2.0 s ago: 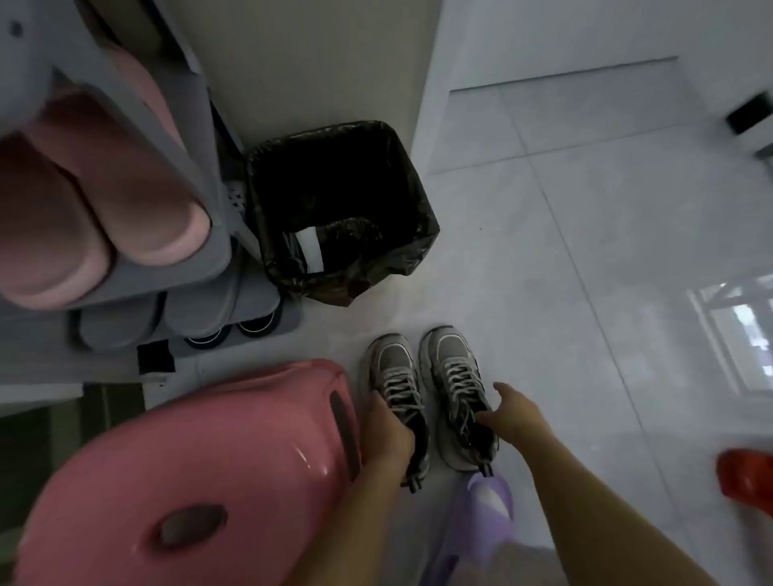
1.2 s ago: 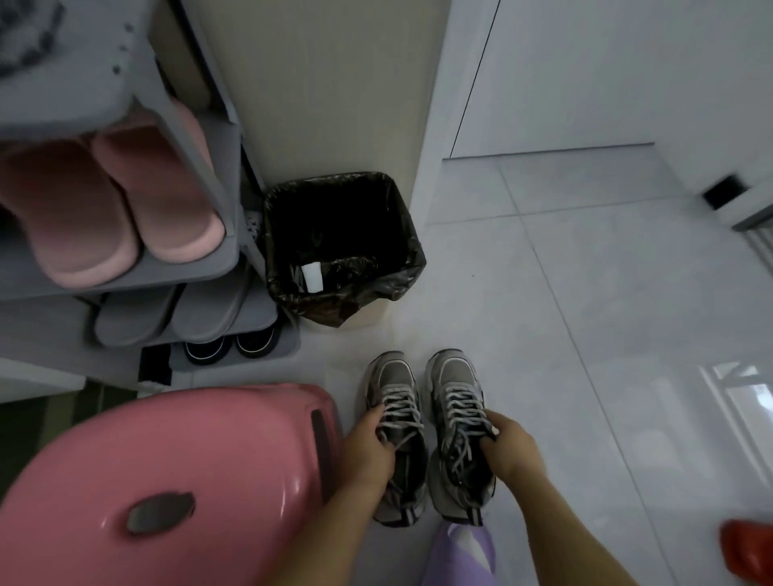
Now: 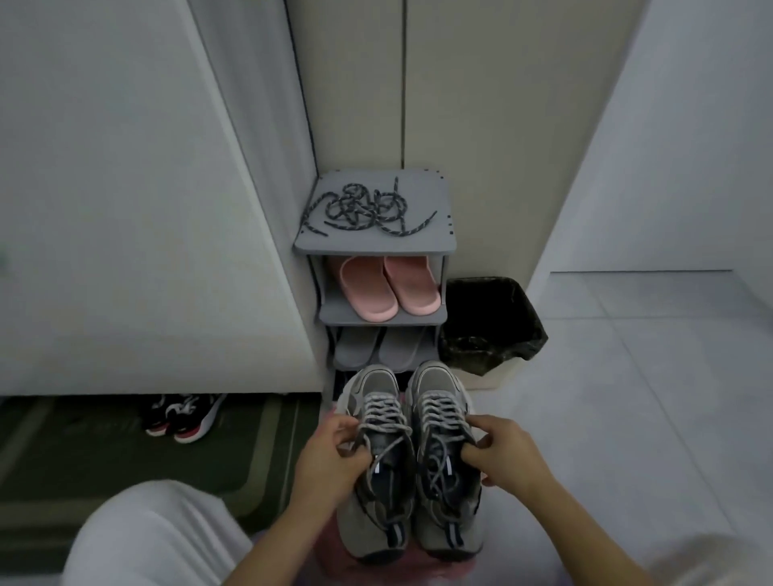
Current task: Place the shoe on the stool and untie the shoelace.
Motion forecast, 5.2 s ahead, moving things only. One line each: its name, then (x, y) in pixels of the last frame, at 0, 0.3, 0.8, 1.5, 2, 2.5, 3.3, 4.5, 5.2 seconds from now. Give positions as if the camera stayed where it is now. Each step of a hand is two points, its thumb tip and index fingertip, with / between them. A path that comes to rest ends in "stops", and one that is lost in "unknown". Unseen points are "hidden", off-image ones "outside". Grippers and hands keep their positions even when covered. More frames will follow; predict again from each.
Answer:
gray sneaker: (378, 459) (364, 461) (360, 466) (366, 474) stops
left hand: (369, 455)/(365, 430) (355, 454)/(351, 432) (358, 452)/(349, 432) (428, 432)/(413, 406) (426, 434)/(416, 396) (425, 434)/(415, 395) (424, 434)/(415, 395) (424, 427)/(411, 417) (406, 401)/(404, 408)
right hand: (462, 447)/(452, 420) (451, 443)/(439, 417) (442, 442)/(450, 418) (458, 420)/(458, 425) (462, 404)/(463, 416) (447, 421)/(451, 428) (454, 417)/(460, 432) (470, 404)/(469, 421) (446, 453)/(451, 422)

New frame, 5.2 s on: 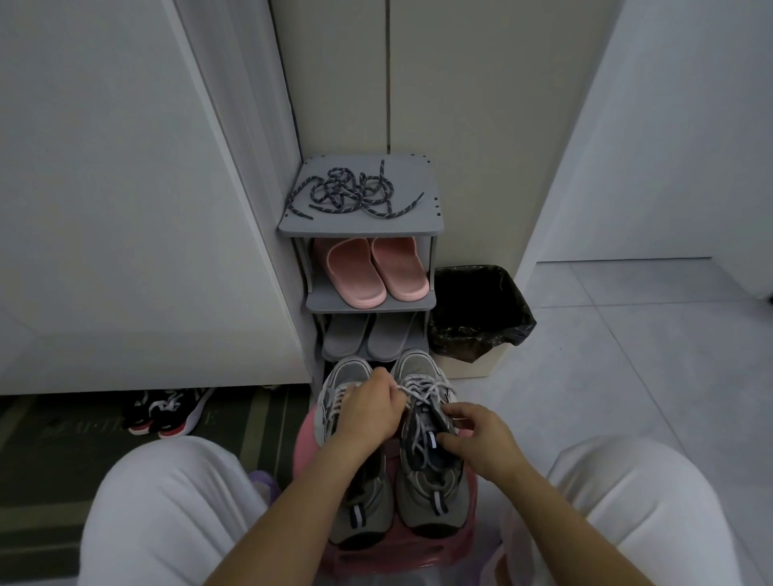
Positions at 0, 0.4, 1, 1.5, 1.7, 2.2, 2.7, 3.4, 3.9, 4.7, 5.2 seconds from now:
left hand: (396, 383)/(394, 391) (400, 384)/(390, 398) (397, 385)/(387, 402) (401, 390)/(393, 399) (380, 368)/(375, 383) (399, 402)/(407, 396) (353, 369)/(354, 369) (357, 377)/(360, 380) (398, 394)/(397, 354) (387, 390)/(387, 398) (375, 387)/(377, 397)

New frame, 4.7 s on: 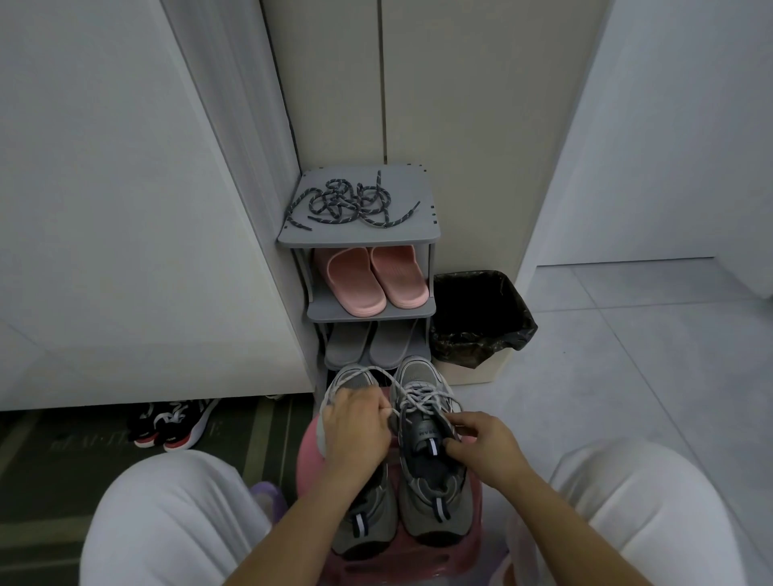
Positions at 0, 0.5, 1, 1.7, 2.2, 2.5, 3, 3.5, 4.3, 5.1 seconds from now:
light gray shoelace: (415, 394) (415, 394) (421, 396) (421, 398) (424, 397) (428, 395) stops
left hand: (388, 398)/(388, 405) (376, 395)/(378, 405) (426, 418)/(415, 380) (429, 429)/(410, 392) (431, 434)/(412, 385) stops
right hand: (444, 442)/(444, 411) (440, 442)/(442, 412) (434, 407)/(437, 411) (433, 402)/(443, 414) (440, 403)/(450, 420) (448, 390)/(450, 407) (441, 399)/(444, 412) (440, 405)/(442, 417) (468, 391)/(459, 399) (450, 399)/(449, 411)

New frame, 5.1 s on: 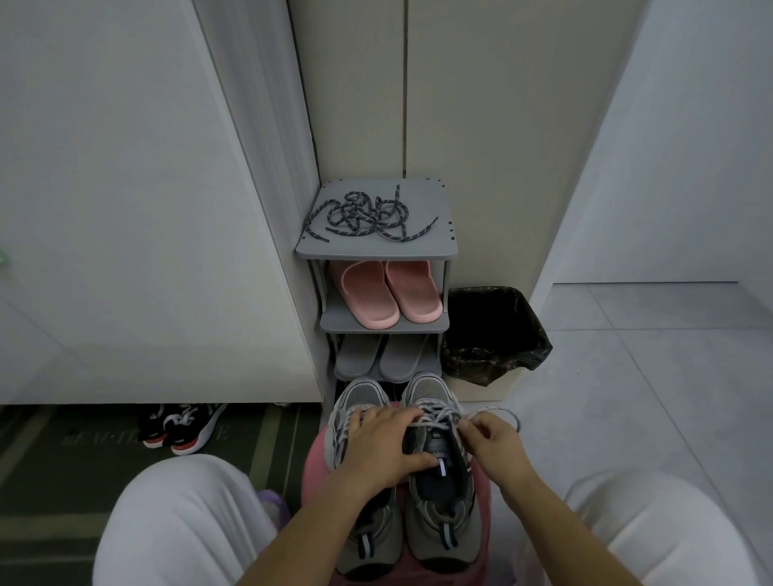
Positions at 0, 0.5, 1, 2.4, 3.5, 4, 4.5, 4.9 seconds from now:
light gray shoelace: (444, 416) (445, 414) (444, 415) (434, 414) stops
left hand: (438, 456)/(421, 402) (438, 455)/(421, 402) (438, 455)/(421, 402) (415, 405)/(411, 412) (396, 385)/(396, 395) (411, 408)/(399, 389) (400, 398)/(405, 397) (415, 416)/(421, 406)
right hand: (462, 418)/(460, 431) (466, 417)/(465, 430) (457, 420)/(461, 436) (440, 453)/(448, 434) (440, 450)/(445, 428) (439, 450)/(444, 432) stops

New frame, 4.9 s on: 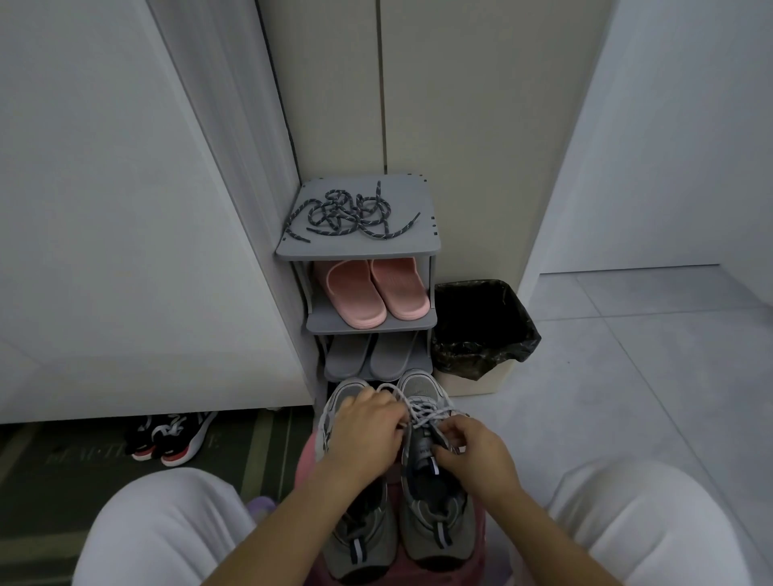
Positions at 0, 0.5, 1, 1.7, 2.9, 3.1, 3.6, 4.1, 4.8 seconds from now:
left hand: (404, 415)/(410, 405) (360, 390)/(366, 389) (381, 400)/(383, 403) (384, 416)/(393, 419) (423, 430)/(410, 399) (424, 430)/(407, 420) (429, 437)/(417, 399) stops
right hand: (431, 448)/(435, 432) (433, 447)/(436, 432) (432, 446)/(435, 429) (433, 445)/(436, 427) (439, 408)/(446, 420) (433, 412)/(447, 419) (431, 407)/(445, 419) (445, 399)/(452, 409) (436, 415)/(454, 424)

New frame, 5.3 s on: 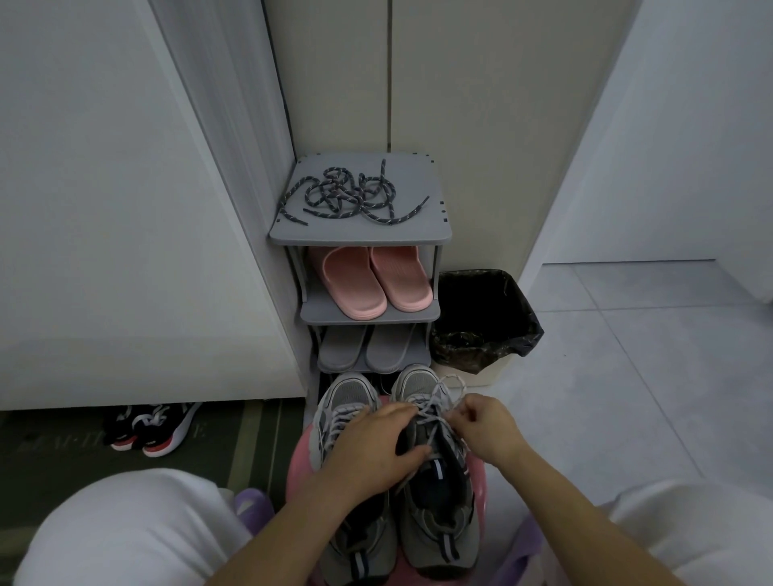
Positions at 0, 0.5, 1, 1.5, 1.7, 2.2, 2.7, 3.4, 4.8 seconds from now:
left hand: (431, 442)/(420, 395) (431, 442)/(420, 395) (432, 444)/(418, 394) (431, 443)/(418, 395) (431, 442)/(418, 394) (430, 442)/(417, 395) (430, 441)/(417, 394) (426, 430)/(415, 402) (403, 399)/(394, 402)
right hand: (445, 409)/(458, 423) (440, 413)/(455, 426) (439, 418)/(452, 428) (446, 408)/(455, 419) (451, 406)/(465, 421) (461, 398)/(464, 414) (469, 393)/(468, 408) (448, 394)/(456, 419) (442, 458)/(482, 467)

